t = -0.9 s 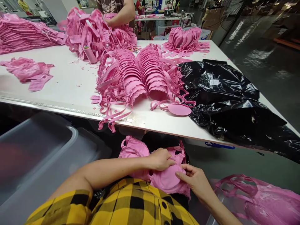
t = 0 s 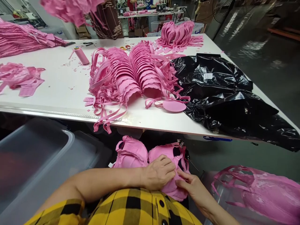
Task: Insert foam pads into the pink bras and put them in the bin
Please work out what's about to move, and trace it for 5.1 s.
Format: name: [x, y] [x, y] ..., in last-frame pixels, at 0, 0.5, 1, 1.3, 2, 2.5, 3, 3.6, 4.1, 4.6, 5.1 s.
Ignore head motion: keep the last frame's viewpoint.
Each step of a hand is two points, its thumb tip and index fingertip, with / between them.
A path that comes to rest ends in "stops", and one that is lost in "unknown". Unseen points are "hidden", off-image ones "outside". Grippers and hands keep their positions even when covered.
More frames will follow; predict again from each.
left hand: [171, 176]/[170, 176] [172, 175]/[168, 157] [174, 162]/[162, 163] [176, 156]/[164, 161] [179, 155]/[176, 163] [174, 168]/[177, 159] [168, 170]/[169, 160] [171, 153]/[169, 156] [174, 151]/[178, 156] [183, 158]/[182, 161] [170, 152]/[171, 156]
right hand: [174, 179]/[169, 175] [177, 175]/[172, 169] [179, 170]/[181, 165] [178, 168]/[174, 167] [181, 164]/[180, 169] [176, 168]/[176, 160] [175, 167]/[174, 158] [185, 163]/[187, 162] [181, 167]/[181, 162] [174, 176]/[172, 168] [170, 170]/[165, 166]

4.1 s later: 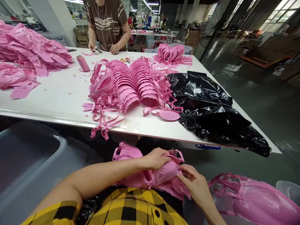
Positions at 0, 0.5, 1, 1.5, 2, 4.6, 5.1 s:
pink bra: [150, 171] [150, 172] [147, 171] [148, 173] [144, 172] outside [228, 184]
pink bra: hidden hidden hidden hidden hidden [200, 195] [157, 179]
left hand: [171, 159]/[173, 163] [179, 166]/[177, 168] [166, 159]/[167, 164] [170, 167]/[171, 173] [167, 182]/[171, 161] [287, 193]/outside [177, 164]/[180, 164]
right hand: [177, 174]/[177, 170] [170, 184]/[168, 176] [167, 177]/[161, 174] [169, 181]/[163, 184] [170, 184]/[166, 188] outside unknown

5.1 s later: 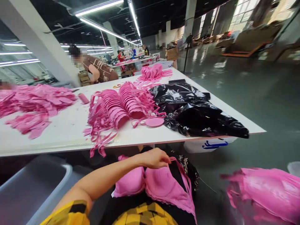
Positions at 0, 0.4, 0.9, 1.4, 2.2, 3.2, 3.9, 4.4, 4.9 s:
pink bra: [150, 183] [146, 183] [134, 181] stops
pink oval foam pad: [154, 122] [154, 122] [149, 128] [140, 170] [132, 187] [130, 193] [124, 195] [120, 191] [119, 193]
left hand: [169, 166]/[174, 166] [135, 177]/[143, 166] [130, 167]/[135, 164] [134, 171]/[141, 167] [132, 202]/[136, 184] [127, 199]/[128, 187] [125, 196]/[129, 189] [121, 192]/[123, 187] [121, 194]/[122, 190]

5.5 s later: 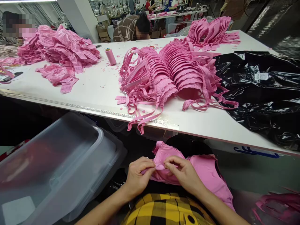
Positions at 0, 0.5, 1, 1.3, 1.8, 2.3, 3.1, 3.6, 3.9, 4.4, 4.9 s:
pink oval foam pad: [155, 167] [154, 159] [157, 159] [159, 158] [164, 160] hidden hidden hidden hidden hidden hidden
left hand: [156, 168]/[159, 169] [148, 162]/[155, 161] [151, 167]/[158, 165] [153, 165]/[160, 165] [160, 164]/[166, 166] [160, 163]/[165, 163] [164, 163]/[170, 163] [163, 163]/[167, 165] [168, 163]/[172, 165] [169, 161]/[173, 163] [161, 166]/[169, 168]
right hand: [165, 164]/[165, 169] [161, 159]/[162, 165] [161, 157]/[167, 165] [162, 157]/[167, 164] [170, 158]/[171, 164] [169, 160]/[170, 164] [166, 158]/[166, 160] [168, 157]/[169, 161] [169, 156]/[169, 160] [171, 166]/[171, 169] [169, 166]/[169, 171]

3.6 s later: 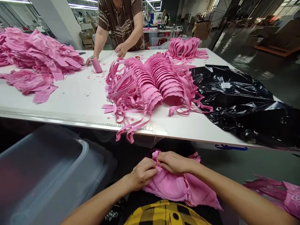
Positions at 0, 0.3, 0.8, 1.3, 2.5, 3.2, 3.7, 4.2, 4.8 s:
left hand: [155, 172]/[159, 173] [160, 171]/[164, 173] [161, 168]/[165, 170] [154, 175]/[161, 176] [158, 173]/[161, 177] [154, 174]/[157, 178] [147, 180]/[154, 178] [154, 190]/[158, 189] [150, 183]/[157, 186]
right hand: [159, 164]/[160, 169] [160, 163]/[161, 167] [163, 173]/[164, 177] [162, 174]/[161, 179] [161, 165]/[160, 168] [160, 174]/[161, 178] [157, 177]/[158, 182] [160, 183]/[164, 192] [150, 167]/[148, 171]

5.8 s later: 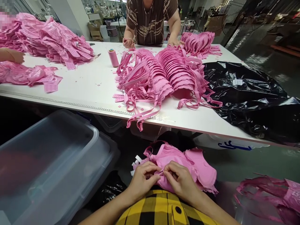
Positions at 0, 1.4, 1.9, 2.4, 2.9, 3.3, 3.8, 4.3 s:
left hand: [161, 173]/[163, 171] [157, 159]/[152, 159] [155, 166]/[150, 168] [156, 169]/[151, 169] [157, 168]/[155, 169] [159, 169]/[158, 170] [159, 173]/[159, 172] [160, 178]/[154, 176]
right hand: [165, 170]/[167, 177] [171, 147]/[167, 149] [169, 162]/[169, 166] [169, 166]/[167, 168] [167, 160]/[168, 166] [165, 165]/[166, 170] [163, 172]/[166, 179] [161, 176]/[163, 185]

